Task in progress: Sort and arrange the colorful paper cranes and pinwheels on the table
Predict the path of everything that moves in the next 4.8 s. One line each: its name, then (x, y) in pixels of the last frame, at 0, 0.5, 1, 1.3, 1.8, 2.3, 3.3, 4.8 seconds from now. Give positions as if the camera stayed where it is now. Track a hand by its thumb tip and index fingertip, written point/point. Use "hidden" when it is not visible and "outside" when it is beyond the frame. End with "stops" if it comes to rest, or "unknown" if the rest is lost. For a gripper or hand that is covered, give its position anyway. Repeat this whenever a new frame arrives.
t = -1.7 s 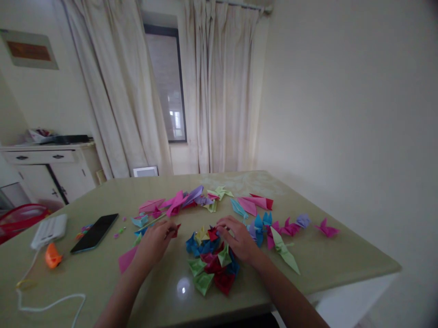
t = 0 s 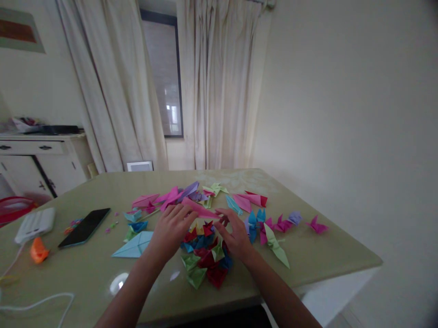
pink folded paper plane: (201, 210) (238, 189) (257, 194) stops
wide pale blue paper plane: (134, 245) (134, 245) (159, 226) (183, 202) (202, 204) (243, 190) (241, 194) (241, 194)
magenta paper pinwheel: (170, 197) (170, 197) (170, 197) (170, 197) (170, 197) (171, 195) (181, 199) (186, 218)
left hand: (188, 219)/(196, 217) (164, 227)/(167, 218) (154, 227)/(156, 226) (179, 208)/(178, 208) (191, 207)/(191, 199) (179, 204)/(180, 193) (174, 194)/(176, 195) (159, 211)/(165, 214)
right hand: (216, 222)/(214, 213) (246, 197)/(244, 192) unknown

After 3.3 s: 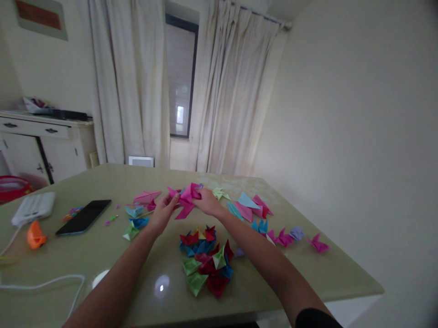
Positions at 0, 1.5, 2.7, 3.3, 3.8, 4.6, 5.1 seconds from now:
magenta paper pinwheel: (186, 200) (191, 218) stops
thin green paper stick: hidden hidden (163, 187) (174, 196) (175, 197) (189, 212) (192, 215)
left hand: (181, 194)/(181, 195) (161, 209)/(166, 213) (170, 189)/(171, 187) (166, 188)/(165, 184) (167, 190)/(166, 185) (174, 213)/(173, 213) (183, 203)/(185, 203)
right hand: (191, 200)/(192, 201) (194, 205)/(192, 203) (175, 199)/(177, 204) (186, 206)/(188, 213) (184, 205)/(187, 210) (198, 214)/(199, 212) (183, 204)/(182, 199)

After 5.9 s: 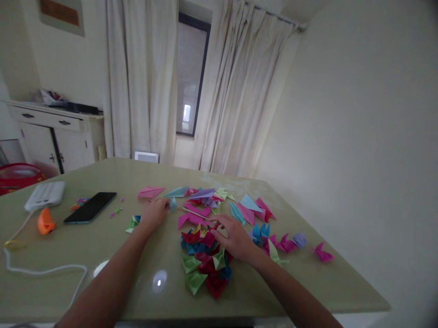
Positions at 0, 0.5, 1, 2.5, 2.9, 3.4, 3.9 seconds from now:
light blue paper crane: (171, 204) (236, 225) (303, 247) (294, 257) stops
green origami piece: (132, 224) (132, 224) (135, 226) (203, 252) stops
dark blue origami piece: (138, 219) (138, 219) (138, 219) (166, 212) (202, 231) stops
small magenta origami piece: (155, 203) (155, 203) (155, 203) (155, 203) (158, 203) (162, 203) (215, 234)
left hand: (169, 205)/(170, 205) (226, 236)/(229, 236) (141, 227)/(141, 218) (171, 218)/(171, 214) (167, 200)/(167, 198) (167, 201)/(166, 204) (210, 237)/(214, 225)
right hand: (211, 231)/(207, 222) (230, 233)/(232, 218) (298, 248)/(309, 240) (295, 251)/(297, 246) (295, 251)/(297, 247) (299, 250)/(300, 246) (301, 248)/(304, 245)

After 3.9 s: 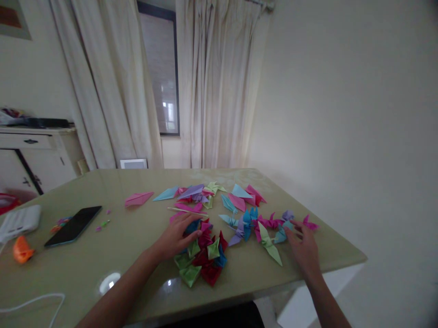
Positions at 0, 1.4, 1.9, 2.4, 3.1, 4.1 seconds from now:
small magenta origami piece: (205, 228) (205, 246) stops
slim pink folded paper: hidden (205, 192) (215, 181) (226, 171) (248, 185) (246, 185)
pale green folded paper: hidden (219, 185) (219, 185) (226, 182) (257, 191) (257, 195)
pale green paper pinwheel: (212, 188) (212, 188) (212, 188) (215, 190) (219, 192) (177, 215)
left hand: (201, 232)/(204, 219) (178, 208)/(183, 208) (181, 202)/(183, 202) (216, 182)/(218, 178) (208, 195)/(213, 193) (180, 202)/(181, 203)
right hand: (287, 224)/(291, 221) (204, 197)/(206, 192) (224, 177)/(223, 177) (231, 171)/(232, 173) (256, 188)/(251, 184) (214, 197)/(214, 198)

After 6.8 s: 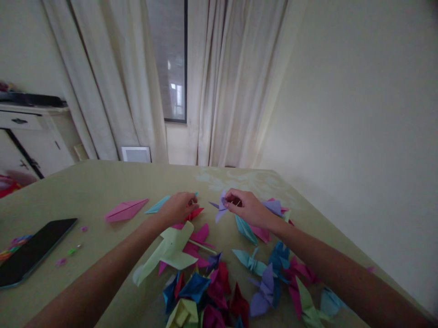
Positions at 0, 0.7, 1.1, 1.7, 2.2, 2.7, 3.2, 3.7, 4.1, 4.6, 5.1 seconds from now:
purple paper crane: (222, 206) (315, 242) (302, 249) (302, 264) stops
red paper crane: (194, 213) (238, 210) (284, 279) stops
slim light blue paper plane: (157, 206) (157, 206) (157, 206) (167, 205) (200, 193) (208, 222) (203, 222) (207, 226) (210, 222) (255, 202) (254, 208)
left hand: (199, 204)/(197, 205) (230, 219)/(235, 220) (263, 245)/(267, 241) (156, 213)/(159, 213) (181, 198)/(183, 199) (193, 214)/(195, 217) (187, 213)/(188, 216) (192, 221)/(197, 219) (196, 220)/(200, 220) (142, 218)/(146, 203) (133, 219)/(129, 213)
right hand: (224, 204)/(225, 206) (320, 241)/(316, 242) (308, 250)/(306, 255) (290, 241)/(285, 241) (228, 213)/(221, 196) (210, 217)/(210, 219) (202, 211)/(207, 220) (207, 212)/(207, 217) (208, 217)/(212, 220) (261, 201)/(260, 203) (262, 209)/(259, 208)

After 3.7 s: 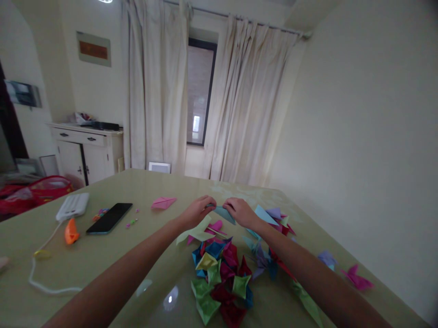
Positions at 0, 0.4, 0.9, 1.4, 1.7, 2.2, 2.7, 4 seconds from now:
slim light blue paper plane: (224, 213) (225, 211) (259, 205) (259, 211) (262, 217) stops
long pink paper plane: (164, 203) (164, 203) (164, 203) (167, 204) (166, 205) (219, 186) (222, 194) (271, 215)
left hand: (214, 207)/(217, 208) (216, 209)/(218, 210) (172, 211)/(176, 201) (166, 211)/(163, 207) (166, 208)/(163, 207) (217, 191)/(213, 192) (225, 194)/(221, 193) (210, 202)/(208, 201)
right hand: (223, 205)/(223, 210) (224, 209)/(226, 212) (264, 205)/(263, 207) (265, 212)/(263, 212) (257, 208)/(257, 209) (220, 193)/(217, 193) (227, 199)/(224, 196) (275, 209)/(273, 207)

